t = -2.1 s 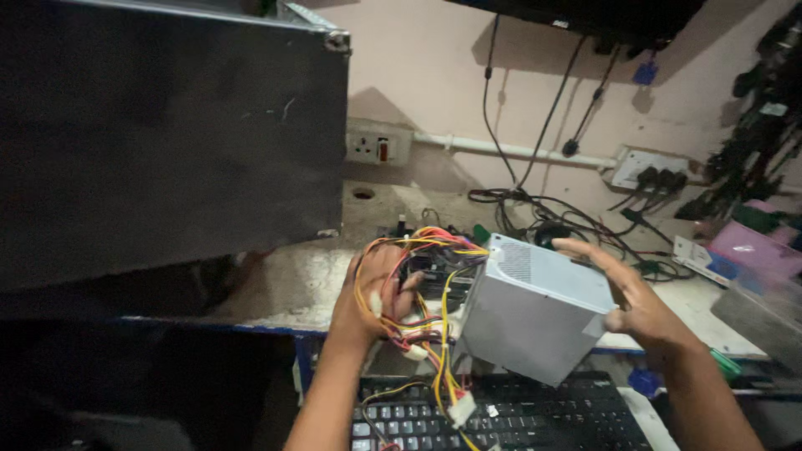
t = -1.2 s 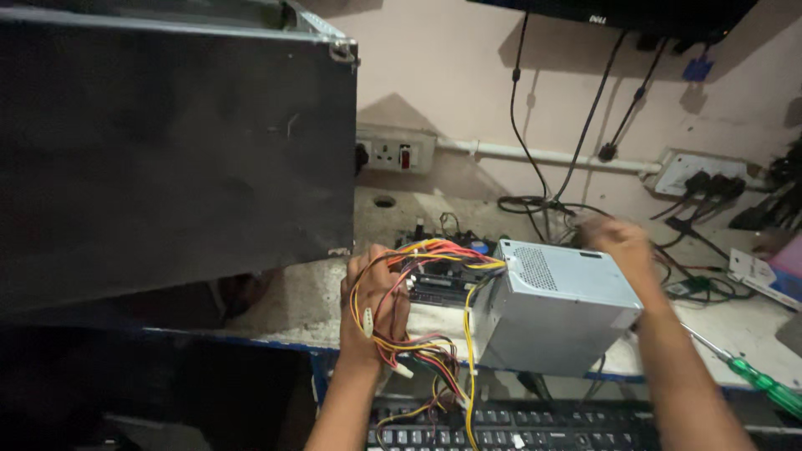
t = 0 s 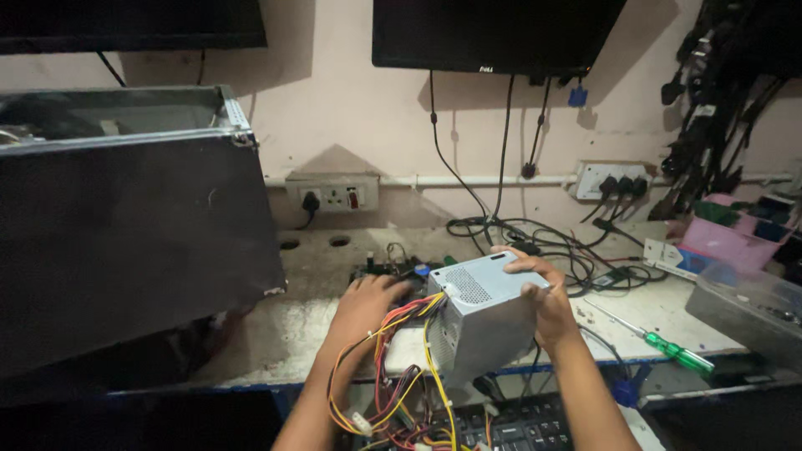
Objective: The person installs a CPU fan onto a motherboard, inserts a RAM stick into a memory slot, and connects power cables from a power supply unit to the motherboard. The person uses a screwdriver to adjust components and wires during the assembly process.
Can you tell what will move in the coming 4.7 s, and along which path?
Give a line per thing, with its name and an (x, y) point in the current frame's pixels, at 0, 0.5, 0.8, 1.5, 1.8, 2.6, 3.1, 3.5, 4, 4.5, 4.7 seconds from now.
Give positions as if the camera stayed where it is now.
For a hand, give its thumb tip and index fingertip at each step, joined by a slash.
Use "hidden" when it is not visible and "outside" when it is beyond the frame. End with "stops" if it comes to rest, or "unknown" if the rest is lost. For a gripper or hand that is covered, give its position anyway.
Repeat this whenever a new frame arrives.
gray power supply unit: (486, 316) (489, 312) (489, 307) (491, 265) (480, 248) (479, 240) stops
motherboard with CPU fan: (407, 278) (382, 297) (377, 294) (358, 301) (360, 309) (362, 313) (361, 311) (385, 314) stops
multicolored power supply wire bundle: (391, 328) (392, 328) (386, 318) (409, 280) (411, 263) (411, 264) (387, 220) (401, 241) (409, 242) (405, 247) (406, 250)
left hand: (406, 311)/(406, 284) (358, 282)/(353, 270) (357, 293)/(352, 275) (328, 288)/(328, 294) (325, 296)/(322, 290) (326, 299)/(322, 310) (327, 303)/(326, 290) (364, 310)/(351, 284) (310, 236)/(329, 247) (306, 253)/(272, 233) (291, 259)/(281, 262)
right hand: (529, 291)/(508, 273) (530, 283)/(513, 270) (523, 275)/(514, 264) (501, 239)/(519, 238) (466, 227)/(494, 231) (434, 282)/(440, 258) (339, 234)/(337, 227) (427, 273)/(421, 269) (435, 284)/(428, 268) (446, 278)/(433, 259) (446, 278)/(437, 265)

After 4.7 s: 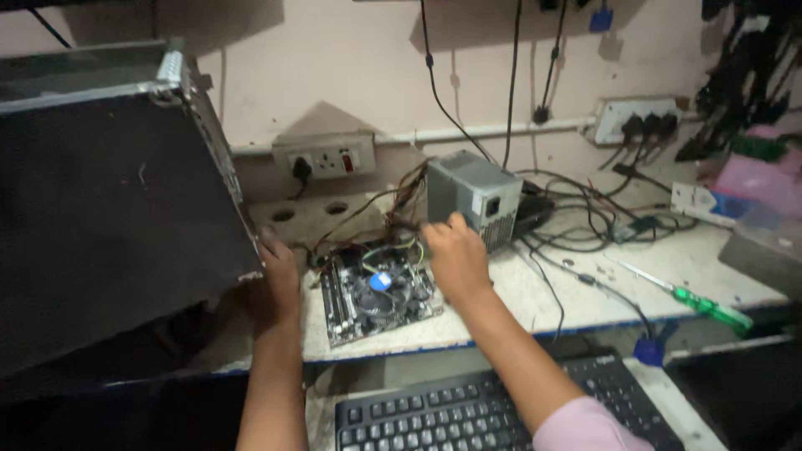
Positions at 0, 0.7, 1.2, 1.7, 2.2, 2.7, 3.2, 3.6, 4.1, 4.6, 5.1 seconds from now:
multicolored power supply wire bundle: (395, 215) (385, 211) (390, 200) (388, 204) (376, 207) (376, 199) (380, 196) (383, 201) (382, 199) (388, 207) (395, 210)
black computer case: (119, 207) (119, 207) (119, 207) (119, 207) (119, 207) (119, 207) (15, 187) (8, 173) (27, 171) stops
left hand: (269, 231)/(259, 234) (344, 273)/(331, 242) (343, 270)/(327, 225) (342, 265)/(321, 230) (341, 269)/(325, 238) (365, 312)/(353, 272) (261, 233)/(124, 169) (198, 242)/(46, 176) (366, 273)/(368, 249) (387, 255)/(379, 244) (379, 276)/(382, 260)
right hand: (438, 244)/(427, 231) (413, 237)/(417, 229) (412, 214)/(405, 199) (388, 236)/(404, 222) (394, 239)/(396, 228) (392, 239)/(397, 222) (400, 233)/(405, 221) (412, 235)/(413, 227) (405, 253)/(407, 248) (398, 250)/(388, 217) (420, 207)/(403, 196)

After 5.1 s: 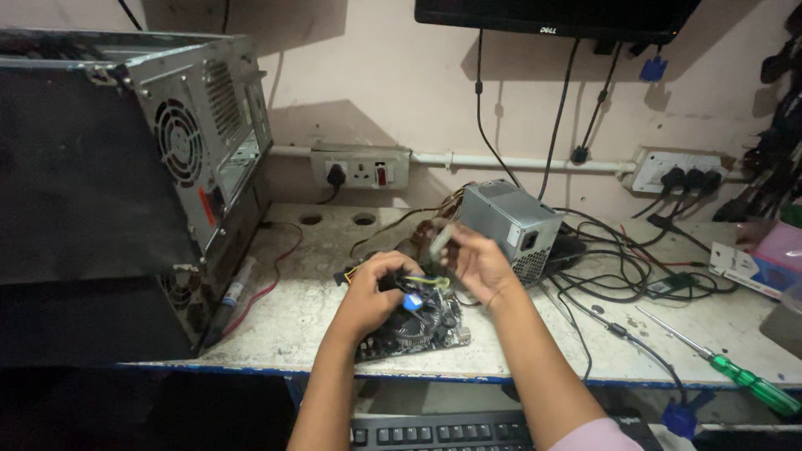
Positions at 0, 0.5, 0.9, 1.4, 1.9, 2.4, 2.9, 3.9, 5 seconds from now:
multicolored power supply wire bundle: (426, 232) (417, 232) (417, 233) (416, 233) (418, 235) (424, 238) (425, 246) (420, 246) (395, 221)
left hand: (404, 296)/(410, 281) (381, 263)/(392, 287) (372, 250)/(389, 285) (370, 248)/(387, 281) (371, 249)/(389, 284) (375, 247)/(392, 282) (343, 239)/(353, 238) (351, 266)/(361, 252) (363, 307)/(357, 305)
right hand: (452, 232)/(435, 219) (432, 279)/(432, 258) (430, 284)/(430, 248) (433, 286)/(428, 255) (433, 289)/(427, 256) (435, 289)/(433, 252) (442, 292)/(432, 264) (443, 275)/(438, 260) (357, 255)/(355, 248)

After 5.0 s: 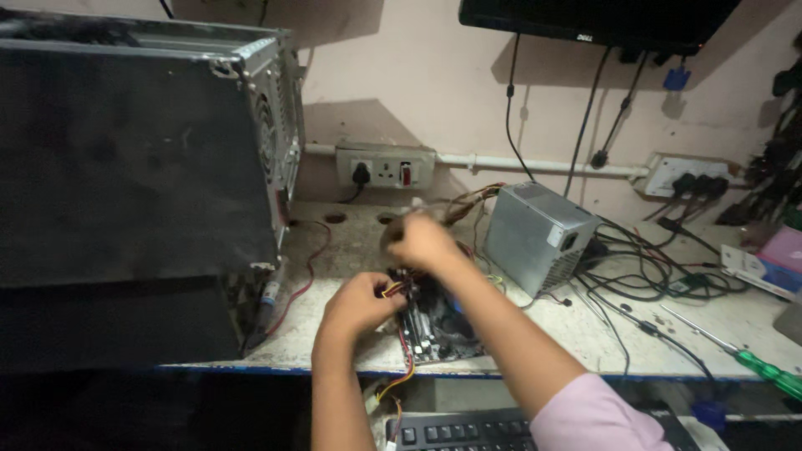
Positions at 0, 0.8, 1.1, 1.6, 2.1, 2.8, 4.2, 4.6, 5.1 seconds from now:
motherboard with CPU fan: (439, 319) (444, 306) (452, 309) (455, 310) (449, 314) (454, 307) (454, 307) (452, 316) (454, 319)
multicolored power supply wire bundle: (432, 215) (456, 221) (475, 232) (477, 240) (460, 244) (467, 236) stops
VGA cable with blue plug: (709, 413) (709, 413) (709, 413) (709, 413) (709, 413) (709, 413) (541, 338) (527, 341) (521, 338)
left hand: (399, 302)/(391, 300) (440, 255)/(435, 284) (430, 243)/(437, 283) (446, 241)/(450, 280) (440, 244)/(445, 282) (395, 225)/(431, 234) (480, 275)/(452, 254) (478, 308)/(454, 268) (479, 319)/(459, 285)
right hand: (389, 249)/(387, 243) (468, 269)/(466, 253) (476, 272)/(476, 253) (484, 280)/(485, 258) (480, 289)/(475, 268) (537, 256)/(529, 252) (552, 346)/(550, 330) (543, 368)/(536, 348) (540, 347)/(534, 335)

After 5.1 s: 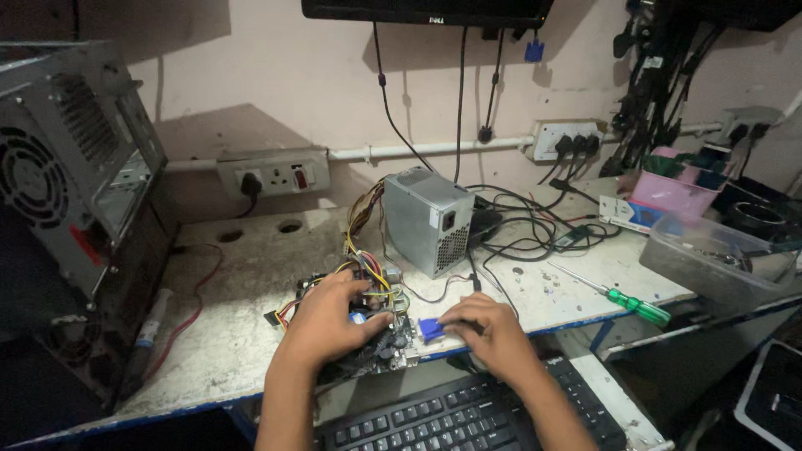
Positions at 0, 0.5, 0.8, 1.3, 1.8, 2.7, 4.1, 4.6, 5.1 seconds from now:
black power cord: hidden hidden hidden hidden hidden (512, 221) (463, 226) (466, 229) (470, 226)
left hand: (389, 323)/(367, 292) (387, 323)/(367, 295) (387, 324)/(367, 294) (384, 323)/(366, 298) (384, 322)/(368, 295) (389, 320)/(371, 290) (438, 194)/(390, 158) (450, 201)/(412, 174) (418, 195)/(394, 174)
right hand: (451, 333)/(444, 323) (447, 327)/(440, 318) (449, 327)/(439, 318) (439, 328)/(450, 323) (444, 326)/(456, 325) (515, 243)/(504, 223) (477, 242)/(481, 222) (470, 238)/(472, 222) (467, 247)/(476, 225)

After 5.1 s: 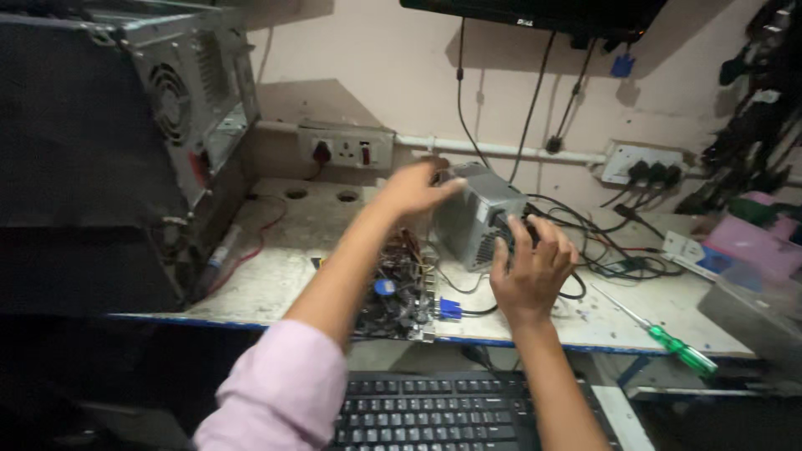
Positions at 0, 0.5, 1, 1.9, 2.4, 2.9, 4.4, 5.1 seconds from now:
black power cord: (508, 225) (530, 215) stops
green-handled screwdriver: (669, 342) (669, 342) (669, 342) (709, 335) (500, 231) (393, 181) (415, 187) (418, 190)
left hand: (463, 185)/(446, 163) (319, 209)/(322, 216) (331, 217)/(332, 234) (324, 206)/(345, 232) (328, 209)/(357, 248) (325, 222)/(322, 218) (337, 237)/(344, 227) (356, 229)/(352, 228)
right hand: (499, 242)/(511, 222) (481, 254)/(488, 252) (485, 243)/(497, 244) (708, 341)/(718, 339) (496, 235)/(518, 217) (394, 186)/(404, 168) (411, 185)/(422, 171) (416, 184)/(426, 173)

